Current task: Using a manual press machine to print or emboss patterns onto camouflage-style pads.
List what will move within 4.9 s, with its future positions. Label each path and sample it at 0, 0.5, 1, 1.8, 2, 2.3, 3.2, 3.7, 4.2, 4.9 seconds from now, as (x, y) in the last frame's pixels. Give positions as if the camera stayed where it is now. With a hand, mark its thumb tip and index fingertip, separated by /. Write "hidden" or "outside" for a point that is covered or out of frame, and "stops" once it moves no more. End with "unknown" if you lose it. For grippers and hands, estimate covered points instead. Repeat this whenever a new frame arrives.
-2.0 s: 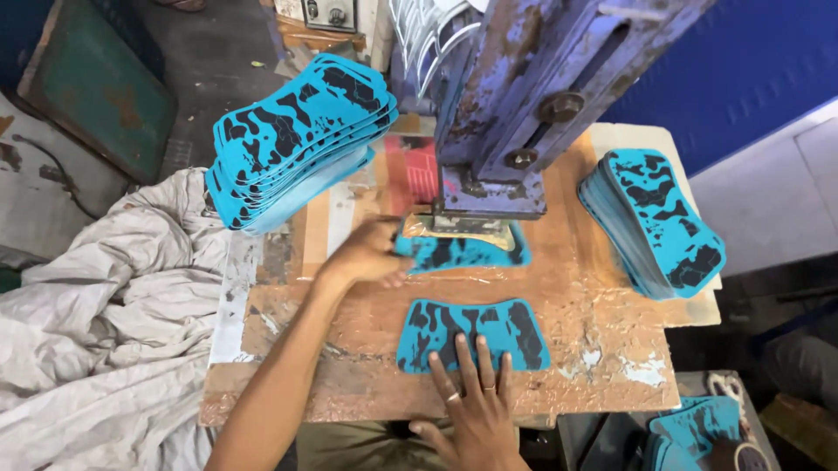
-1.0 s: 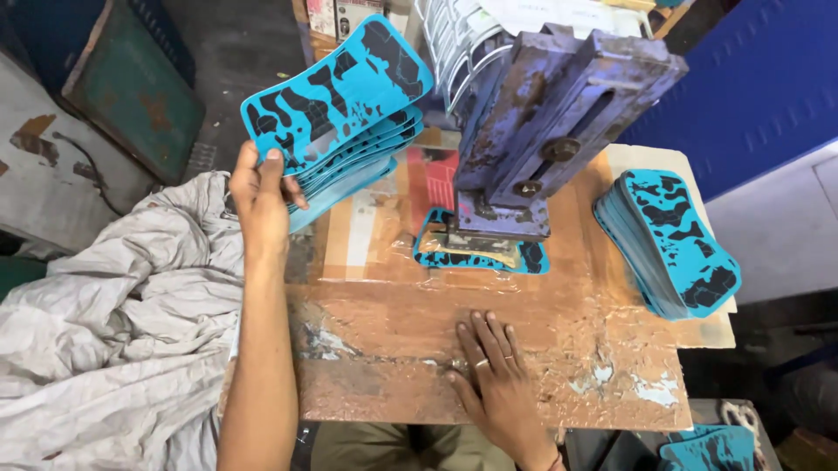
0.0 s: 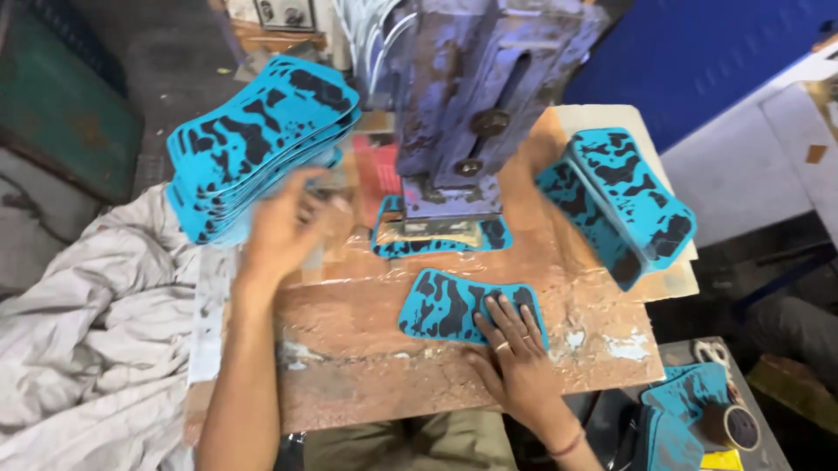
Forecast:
teal and black camouflage pad: (440, 239) (441, 239) (317, 164) (252, 122) (256, 123) (252, 133) (214, 149) (214, 149) (214, 149) hidden
teal and black camouflage pad: (469, 311) (440, 308) (443, 250) (440, 248) (440, 248) (440, 248) (443, 238) (389, 233) (294, 140) (268, 122)
teal and black camouflage pad: (589, 222) (589, 222) (589, 222) (543, 244) (550, 251) (522, 272) (562, 282) (553, 285) (451, 324) (432, 241)
teal and black camouflage pad: hidden hidden hidden hidden hidden hidden hidden (534, 294) (555, 302) (555, 302)
left hand: (332, 208)/(318, 186) (390, 251)/(376, 246) (289, 190)/(294, 178) (213, 174)/(220, 166) (213, 176)/(223, 170) (211, 175)/(183, 157) (396, 254)/(382, 213) (342, 243)/(344, 234) (250, 184)/(251, 164) (219, 172)/(223, 158)
right hand: (477, 352)/(486, 325) (408, 369)/(420, 320) (388, 321)/(401, 261) (543, 280)/(583, 249) (548, 278)/(585, 260) (571, 308)/(572, 291) (555, 306)/(576, 293) (556, 312)/(568, 295) (415, 406)/(429, 349) (389, 319)/(397, 264)

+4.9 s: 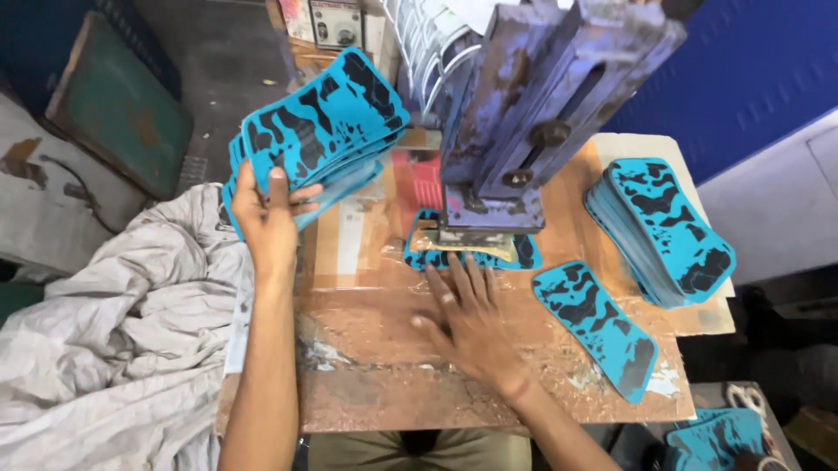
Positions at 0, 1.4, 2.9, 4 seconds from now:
teal and black camouflage pad: (471, 251) (469, 251) (323, 116) (321, 128)
teal and black camouflage pad: (596, 327) (490, 332) (469, 259) (469, 259)
left hand: (276, 164)/(280, 152) (390, 242)/(380, 209) (259, 167)/(268, 161) (322, 179)/(310, 163)
right hand: (420, 324)/(434, 270) (454, 345)/(462, 317) (420, 347)/(430, 293) (650, 262)/(665, 239)

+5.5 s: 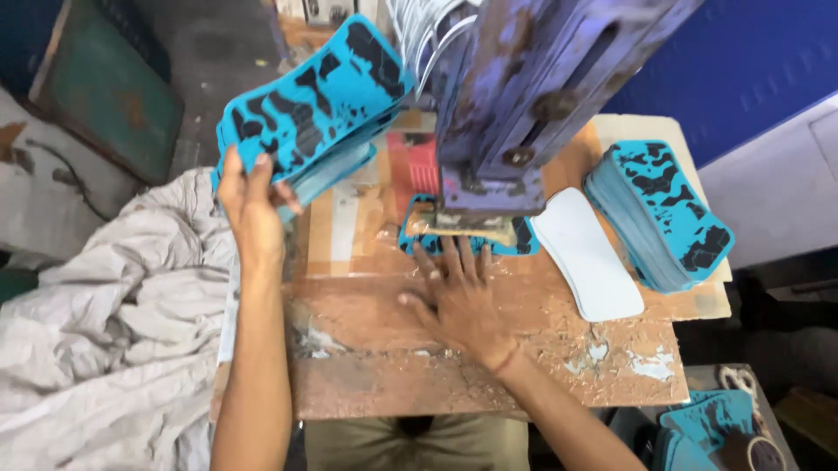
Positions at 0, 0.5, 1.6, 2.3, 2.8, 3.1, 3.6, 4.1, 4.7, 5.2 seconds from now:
teal and black camouflage pad: (318, 101) (310, 97) (303, 117) (303, 117) hidden hidden hidden hidden hidden hidden
teal and black camouflage pad: (467, 238) (467, 239) (466, 238) (393, 164) (332, 116) (319, 106) (309, 102) (299, 119) stops
teal and black camouflage pad: (585, 255) (579, 251) (588, 283) (480, 318) (462, 241) (464, 241) (464, 241) (464, 241) (470, 241) (366, 156)
teal and black camouflage pad: hidden hidden (559, 290) (592, 296) (592, 296) (592, 296) (593, 287) (481, 306) (476, 307) (468, 237)
left hand: (264, 155)/(268, 146) (250, 155)/(255, 147) (416, 250)/(395, 203) (352, 204)/(354, 197) (272, 156)/(277, 143) (256, 154)/(258, 134) (254, 147)/(254, 130) (296, 163)/(264, 137) (420, 250)/(412, 225) (319, 168)/(319, 160)
right hand: (406, 300)/(420, 247) (570, 288)/(626, 258) (581, 308)/(597, 290) (438, 392)/(452, 342) (401, 300)/(415, 246) (452, 322)/(459, 285) (589, 307)/(604, 288) (458, 344)/(474, 316) (414, 383)/(435, 324) (408, 296)/(422, 239)

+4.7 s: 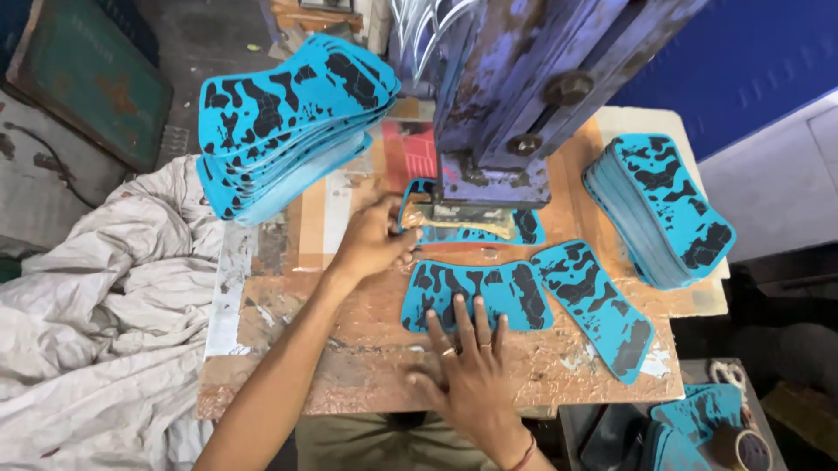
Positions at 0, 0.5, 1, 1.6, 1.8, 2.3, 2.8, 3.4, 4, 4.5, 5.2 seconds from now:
teal and black camouflage pad: (471, 228) (364, 136) (308, 91) (296, 87) (290, 92) (291, 98) (291, 98) (291, 98) hidden hidden hidden
teal and black camouflage pad: (477, 296) (469, 223) (464, 229) (464, 229) (464, 229) (464, 229) (468, 223) (385, 170) (298, 95) (288, 81) (294, 94)
teal and black camouflage pad: (593, 307) (593, 307) (593, 307) (581, 287) (582, 278) (498, 310) (533, 297) (463, 311) (464, 230) stops
teal and black camouflage pad: hidden hidden hidden hidden hidden (584, 307) (612, 315) (640, 324) (640, 324) (640, 324) (528, 322)
left hand: (418, 235)/(410, 210) (313, 149)/(314, 140) (231, 133)/(237, 121) (230, 133)/(225, 116) (239, 133)/(183, 98) (390, 217)/(371, 184) (416, 230)/(415, 209) (352, 182)/(348, 170) (245, 133)/(232, 118) (234, 130)/(225, 119) (320, 155)/(299, 122)
right hand: (412, 372)/(434, 312) (406, 283)/(422, 225) (426, 348)/(438, 293) (553, 305)/(579, 272) (569, 305)/(589, 275) (493, 341)/(496, 316) (499, 333)/(511, 300) (412, 387)/(430, 328) (407, 293)/(421, 239) (425, 363)/(437, 314) (469, 348)/(481, 318)

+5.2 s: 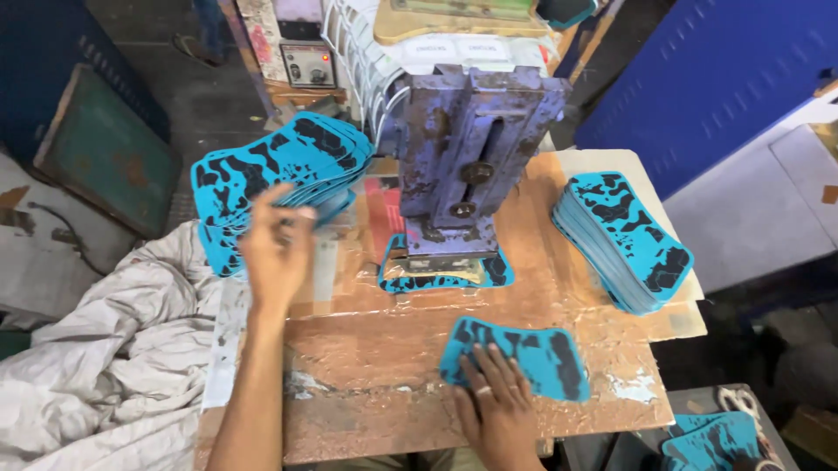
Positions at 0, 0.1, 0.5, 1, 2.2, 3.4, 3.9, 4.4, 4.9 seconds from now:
teal and black camouflage pad: (445, 275) (445, 275) (446, 274) (405, 274) (292, 167) (270, 168) (270, 168) (270, 168) hidden
teal and black camouflage pad: (513, 358) (495, 353) (483, 340) (471, 346) (450, 279) (447, 269) (363, 219) (322, 192) (289, 162)
teal and black camouflage pad: (631, 232) (631, 232) (631, 232) (631, 232) (631, 232) (455, 339) (454, 290) (437, 269) (445, 277)
left hand: (307, 217)/(287, 191) (344, 239)/(327, 208) (388, 284)/(369, 239) (360, 273)/(365, 255) (233, 209)/(235, 203) (395, 281)/(373, 259) (326, 240)/(327, 232) (270, 213)/(275, 201) (219, 210)/(225, 202)
right hand: (460, 389)/(469, 358) (442, 384)/(447, 354) (432, 378)/(436, 348) (416, 435)/(431, 367) (438, 400)/(443, 353) (434, 376)/(444, 346) (404, 368)/(417, 305) (395, 350)/(401, 295) (434, 413)/(446, 364)

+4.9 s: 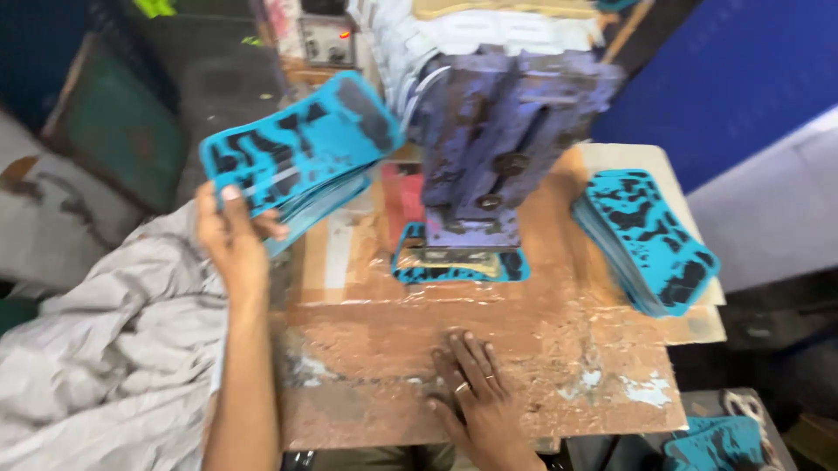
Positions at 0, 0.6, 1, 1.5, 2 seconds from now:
teal and black camouflage pad: (301, 141) (282, 142) stops
teal and black camouflage pad: (460, 267) (460, 267) (460, 267) (458, 259) (325, 272)
teal and black camouflage pad: (653, 238) (661, 214) (505, 332) (509, 337) (508, 339)
left hand: (230, 189)/(235, 180) (270, 193)/(247, 176) (398, 271)/(380, 226) (407, 267)/(405, 241) (295, 321)/(272, 289)
right hand: (443, 400)/(457, 352) (629, 264)/(634, 248) (470, 357)/(488, 344) stops

